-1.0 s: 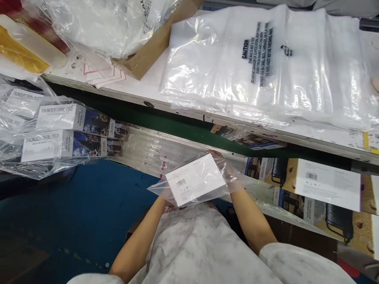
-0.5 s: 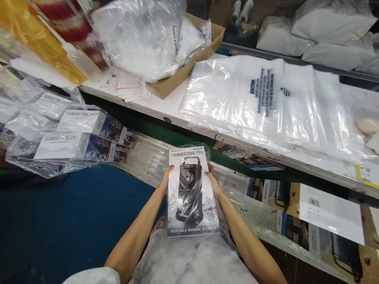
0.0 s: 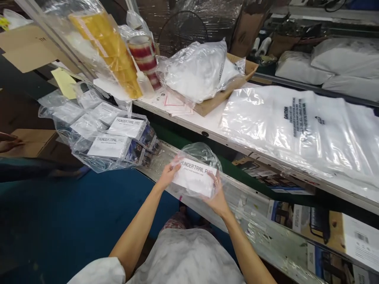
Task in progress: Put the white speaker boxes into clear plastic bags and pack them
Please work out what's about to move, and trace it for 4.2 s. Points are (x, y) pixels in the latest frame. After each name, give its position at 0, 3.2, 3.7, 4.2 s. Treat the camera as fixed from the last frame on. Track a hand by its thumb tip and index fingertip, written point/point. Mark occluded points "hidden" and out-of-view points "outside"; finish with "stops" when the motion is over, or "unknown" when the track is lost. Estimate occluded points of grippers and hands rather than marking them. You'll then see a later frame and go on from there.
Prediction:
white speaker box: (194, 177) (156, 143) stops
clear plastic bag: (197, 169) (157, 143) stops
white speaker box: hidden (225, 191) (216, 200) (210, 205)
white speaker box: hidden hidden (229, 167) (228, 177)
left hand: (181, 162)/(183, 157) (173, 182)/(179, 186) (153, 195)/(151, 196) (203, 173)/(205, 178)

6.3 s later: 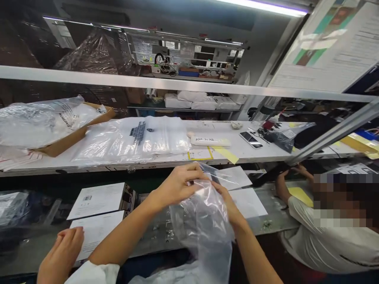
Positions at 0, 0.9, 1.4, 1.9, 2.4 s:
clear plastic bag: (203, 221) (295, 264) (301, 259) (296, 259) (257, 234)
left hand: (205, 183)/(209, 185) (260, 197)/(246, 208) (260, 216)/(249, 233) (251, 233)/(243, 248) (225, 198)/(221, 194)
right hand: (205, 193)/(201, 186) (290, 213)/(284, 218) (314, 215)/(302, 216) (321, 218)/(311, 227) (260, 197)/(257, 203)

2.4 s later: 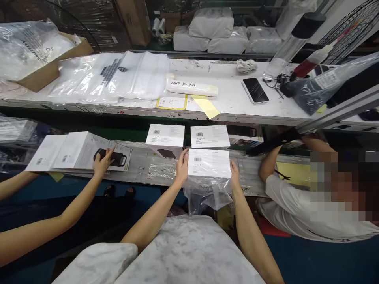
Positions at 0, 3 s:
white speaker box: (209, 165) (162, 178)
clear plastic bag: (208, 189) (166, 179)
left hand: (187, 154)/(189, 151) (131, 197)/(134, 168)

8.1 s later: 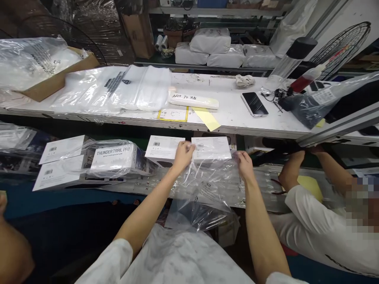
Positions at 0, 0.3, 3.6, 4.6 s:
white speaker box: (211, 151) (213, 164) (176, 204) (102, 185)
clear plastic bag: (207, 188) (207, 192) (176, 201) (89, 187)
left hand: (194, 146)/(190, 152) (200, 155)/(200, 158) (140, 192)/(145, 198) (75, 184)/(71, 184)
right hand: (235, 151)/(236, 155) (233, 163)/(232, 167) (185, 213)/(178, 184) (109, 162)/(115, 141)

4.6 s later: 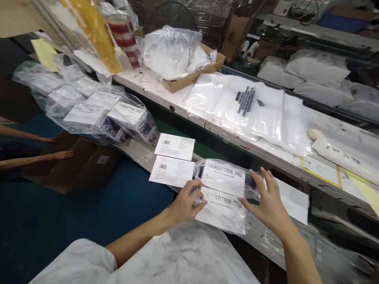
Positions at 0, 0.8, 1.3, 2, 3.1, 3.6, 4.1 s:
clear plastic bag: hidden (266, 110) (264, 103) outside outside outside (319, 283)
left hand: (206, 203)/(203, 201) (221, 84)/(221, 85) (260, 124)/(260, 99) unknown
right hand: (244, 195)/(252, 173) (293, 155)/(281, 157) (277, 105)/(267, 104) unknown

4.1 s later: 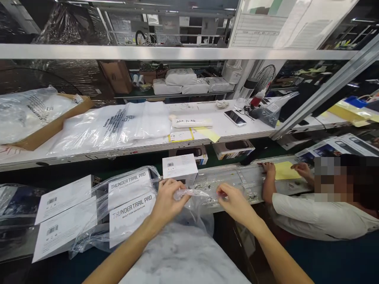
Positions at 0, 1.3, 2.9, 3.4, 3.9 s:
white speaker box: (179, 167) (179, 167) hidden hidden (210, 201)
clear plastic bag: (194, 207) (204, 193) hidden hidden (211, 207)
left hand: (187, 192)/(185, 193) (184, 204)/(181, 206) unknown
right hand: (222, 197)/(219, 197) (216, 165)/(218, 170) unknown

